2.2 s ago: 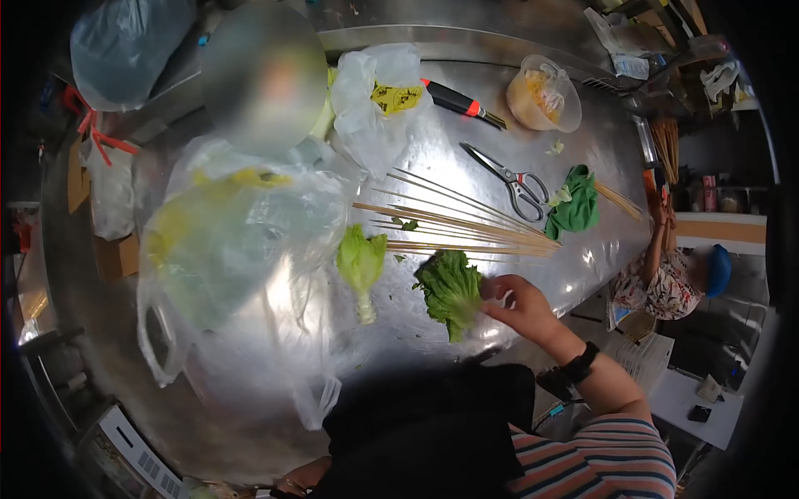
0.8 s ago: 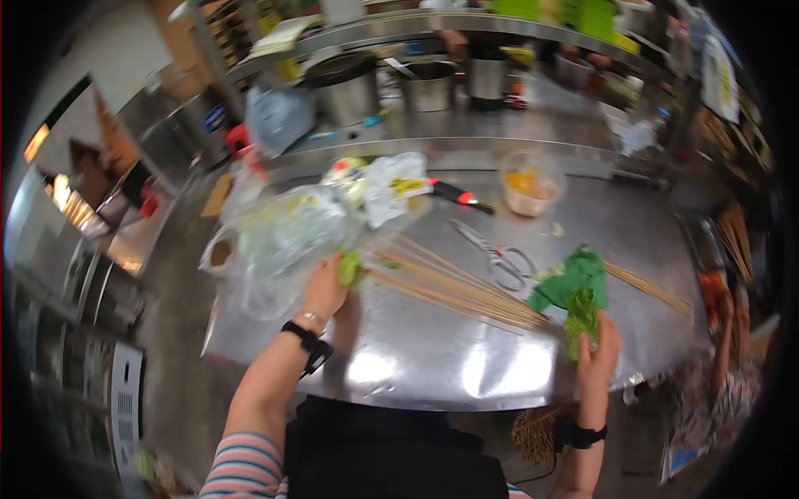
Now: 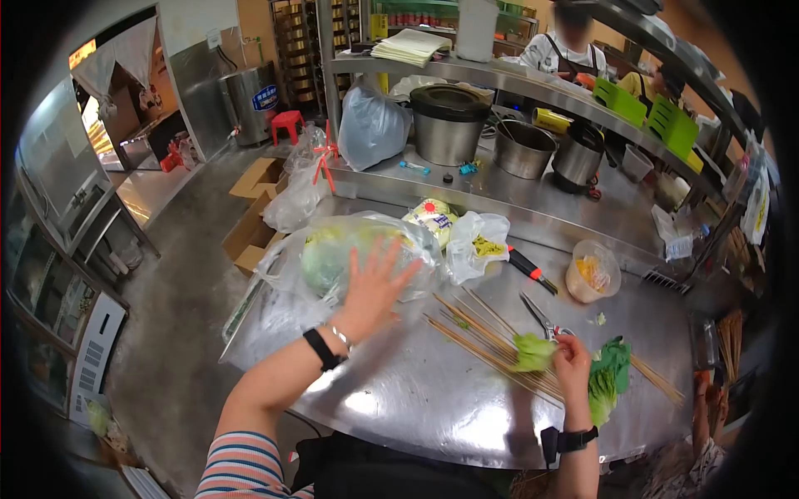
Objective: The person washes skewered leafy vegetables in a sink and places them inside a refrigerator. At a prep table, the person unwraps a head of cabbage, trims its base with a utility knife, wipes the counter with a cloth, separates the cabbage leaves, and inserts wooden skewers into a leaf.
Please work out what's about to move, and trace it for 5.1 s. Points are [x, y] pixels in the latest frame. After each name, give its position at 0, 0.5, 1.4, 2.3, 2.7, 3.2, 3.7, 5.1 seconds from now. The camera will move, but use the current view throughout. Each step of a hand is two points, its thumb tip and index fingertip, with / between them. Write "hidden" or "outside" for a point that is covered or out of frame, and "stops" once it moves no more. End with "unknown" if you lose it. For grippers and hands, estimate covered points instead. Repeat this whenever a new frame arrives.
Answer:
pale lettuce heart with stem: [534, 353] [540, 354] [550, 356] stops
large clear bag of vegetables: [350, 258] [326, 263] [354, 224] [347, 229] stops
printed plastic pack of baby cabbage: [429, 221] [429, 221] [443, 223] [396, 403] [384, 368] [346, 367] [358, 366] [363, 376]
left hand: [402, 301]/[422, 265] [311, 282]/[319, 275] [346, 248]/[354, 223] [377, 415]/[381, 379] [361, 374]/[359, 325] [342, 382]/[340, 347] [343, 364]/[334, 333] [353, 390]/[351, 365]
right hand: [556, 354]/[560, 334] [427, 261]/[407, 222] [437, 237]/[445, 201] [413, 427]/[428, 378] [401, 368]/[399, 365] [340, 358]/[343, 357] [463, 276]/[450, 279] [373, 371]/[373, 360]

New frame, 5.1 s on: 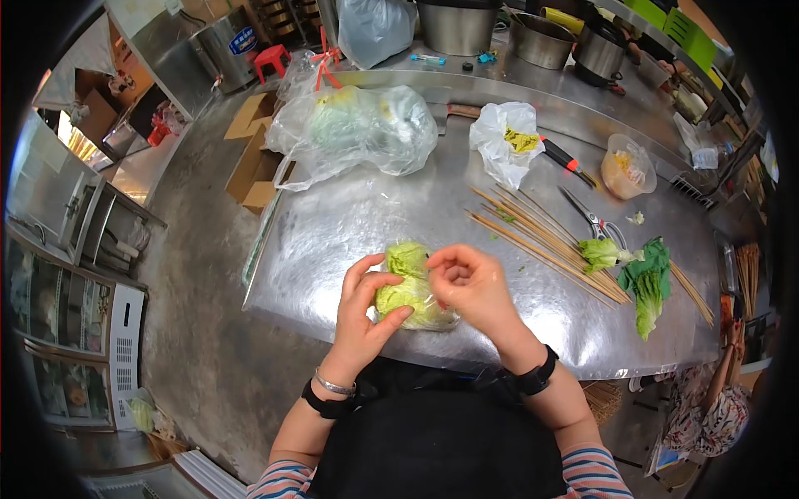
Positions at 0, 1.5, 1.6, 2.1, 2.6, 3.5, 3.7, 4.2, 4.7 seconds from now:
printed plastic pack of baby cabbage: [415, 288] [450, 242] [454, 217] [460, 156] stops
baby napa cabbage head: [402, 299] [363, 317] [357, 312] [362, 285] [388, 283] [396, 284] [395, 284] [378, 297] [378, 297]
red and black utility knife: [564, 158] [564, 158] [564, 158] [564, 158] [564, 158] [559, 148] [591, 137] [500, 318] [499, 336]
left hand: [407, 306]/[400, 275] [372, 338]/[375, 313] [369, 328]/[354, 292] [330, 273]/[364, 252] [394, 307]/[388, 254] [400, 303]/[398, 260] [400, 303]/[397, 259] [482, 297]/[492, 273] [431, 321]/[424, 258]
right hand: [429, 278]/[427, 264] [482, 249]/[468, 233] [478, 226]/[467, 212] [456, 198]/[471, 165] [585, 299]/[588, 289] [569, 157]/[569, 145] [601, 147]/[597, 132] [488, 320]/[500, 312] [504, 353]/[500, 315]

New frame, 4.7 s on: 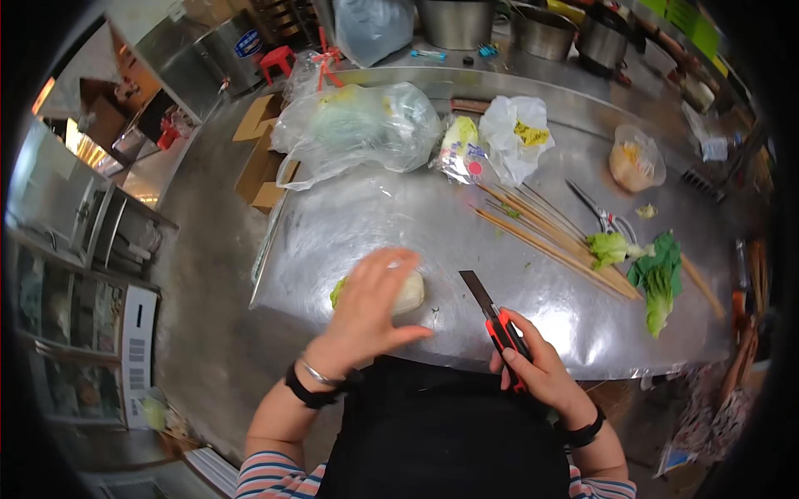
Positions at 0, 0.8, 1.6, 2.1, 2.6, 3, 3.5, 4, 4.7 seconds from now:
baby napa cabbage head: [381, 293] [413, 306] [411, 305] [412, 306] [415, 307] [416, 308] [414, 308] [404, 288] [404, 304]
red and black utility knife: [502, 334] [465, 320] [457, 316] [454, 306] [449, 319] [448, 317] [450, 327] [478, 330] [445, 317]
left hand: [429, 319]/[421, 255] [425, 320]/[405, 280] [422, 316]/[405, 279] [420, 317]/[405, 280] [421, 320]/[405, 280] [423, 321]/[407, 279] [421, 320]/[406, 280] [408, 313]/[398, 252] [414, 321]/[394, 271]
right hand: [505, 353]/[502, 313] [482, 340]/[460, 305] [475, 336]/[450, 301] [469, 326]/[444, 291] [468, 334]/[458, 302] [466, 331]/[460, 298] [464, 338]/[463, 313] [489, 341]/[484, 318] [453, 333]/[451, 302]

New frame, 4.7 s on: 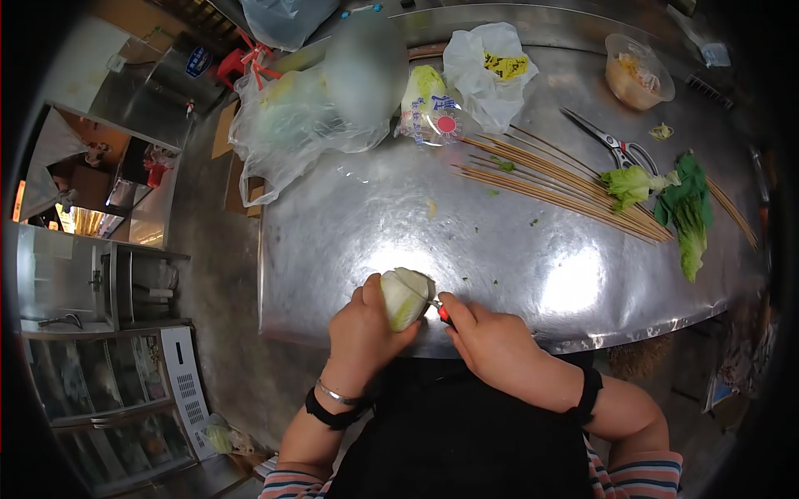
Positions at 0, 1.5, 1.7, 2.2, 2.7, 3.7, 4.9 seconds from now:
baby napa cabbage head: [401, 303] [394, 301] [394, 302] [368, 213] [357, 211] [369, 207] [364, 258]
red and black utility knife: [446, 313] [433, 295] [461, 301] [578, 259] [582, 266] [582, 250] [606, 184]
round cabbage base slice: hidden [420, 258] [420, 258] [420, 258] [436, 269] hidden hidden
left hand: [414, 321]/[379, 272] [408, 313]/[378, 278] [405, 314]/[377, 277] [367, 236]/[365, 187] [437, 283]/[436, 266] [376, 229]/[389, 183] [367, 259]/[367, 235]
right hand: [456, 333]/[447, 298] [455, 303]/[451, 281] [473, 311]/[471, 297] [585, 283]/[593, 251] [585, 284]/[592, 255] [590, 269]/[592, 241] [407, 310]/[393, 273]

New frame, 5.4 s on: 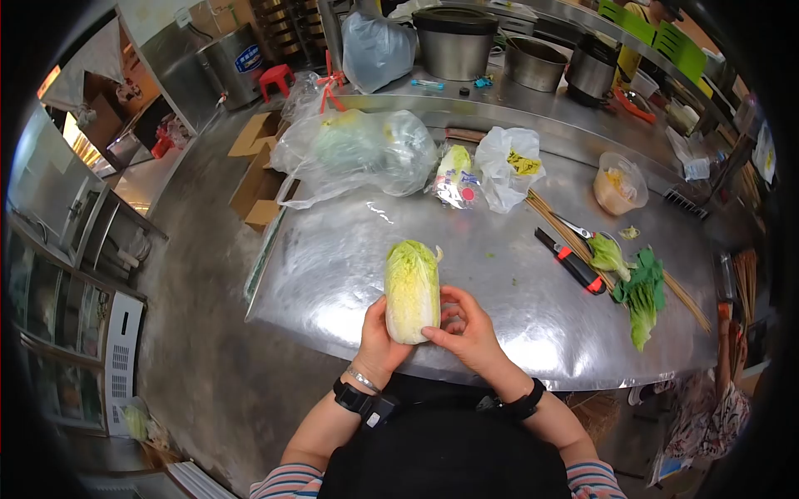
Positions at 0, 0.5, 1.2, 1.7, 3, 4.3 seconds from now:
baby napa cabbage head: [412, 292] [419, 301] [408, 288] [373, 301] [327, 308] [288, 341]
pale cabbage leaf: hidden hidden [512, 300] [507, 295] [577, 315] [577, 315]
green cloth: [643, 278] [643, 278] [643, 278] [643, 278] [690, 240] [388, 281]
left hand: [381, 287]/[420, 276] [393, 294]/[432, 292] [377, 282]/[416, 273] [350, 302]/[386, 287] [310, 312]/[338, 291] [260, 358]/[305, 323]
right hand: [424, 331]/[437, 288] [439, 339]/[442, 306] [521, 332]/[529, 303] [511, 315]/[526, 288] [711, 225]/[718, 225] [374, 269]/[376, 237]

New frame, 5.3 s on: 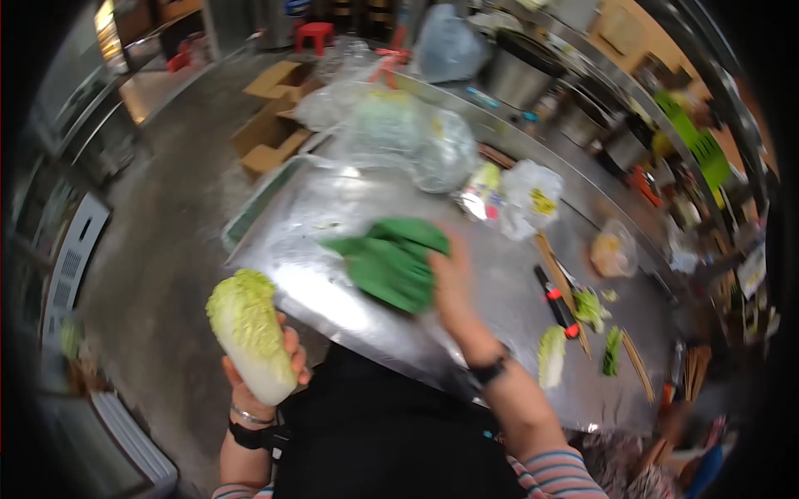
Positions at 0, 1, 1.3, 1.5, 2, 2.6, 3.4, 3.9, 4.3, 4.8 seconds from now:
baby napa cabbage head: [252, 336] [195, 319] [204, 321] [208, 314] [219, 305] [218, 304] [407, 297] [461, 285] [431, 308] [428, 304]
green cloth: [395, 262] [257, 164] [432, 348] [324, 311] [454, 278] [247, 206] [631, 338] [623, 345] stops
left hand: [215, 356]/[280, 311] [172, 340]/[218, 304] [180, 340]/[228, 310] [183, 331]/[232, 304] [193, 322]/[242, 292] [197, 320]/[247, 289] [387, 291]/[422, 285] [455, 286]/[444, 262] [401, 280]/[433, 281] [430, 295]/[422, 276]
right hand: [433, 253]/[436, 224] [264, 152]/[265, 135] [437, 354]/[413, 345] [343, 312]/[313, 302] [447, 261]/[440, 235] [254, 208]/[244, 201] [601, 334]/[620, 312] [447, 317]/[487, 277] [448, 346]/[465, 314] [439, 336]/[456, 303]

